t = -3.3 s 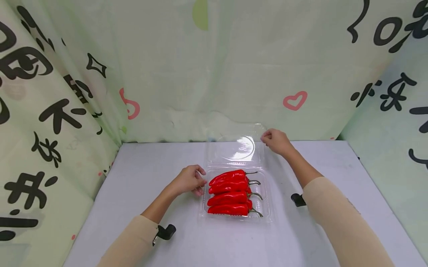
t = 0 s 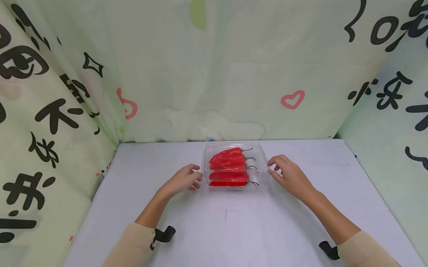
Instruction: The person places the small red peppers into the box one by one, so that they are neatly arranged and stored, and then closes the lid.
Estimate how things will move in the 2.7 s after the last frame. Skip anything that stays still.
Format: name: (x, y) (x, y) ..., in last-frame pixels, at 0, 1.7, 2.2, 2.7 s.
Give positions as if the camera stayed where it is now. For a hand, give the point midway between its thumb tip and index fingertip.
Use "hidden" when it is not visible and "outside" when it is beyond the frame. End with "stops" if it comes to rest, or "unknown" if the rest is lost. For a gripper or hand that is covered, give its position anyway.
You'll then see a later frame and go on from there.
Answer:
left hand: (211, 171) (213, 187) (213, 187) unknown
right hand: (276, 168) (273, 188) stops

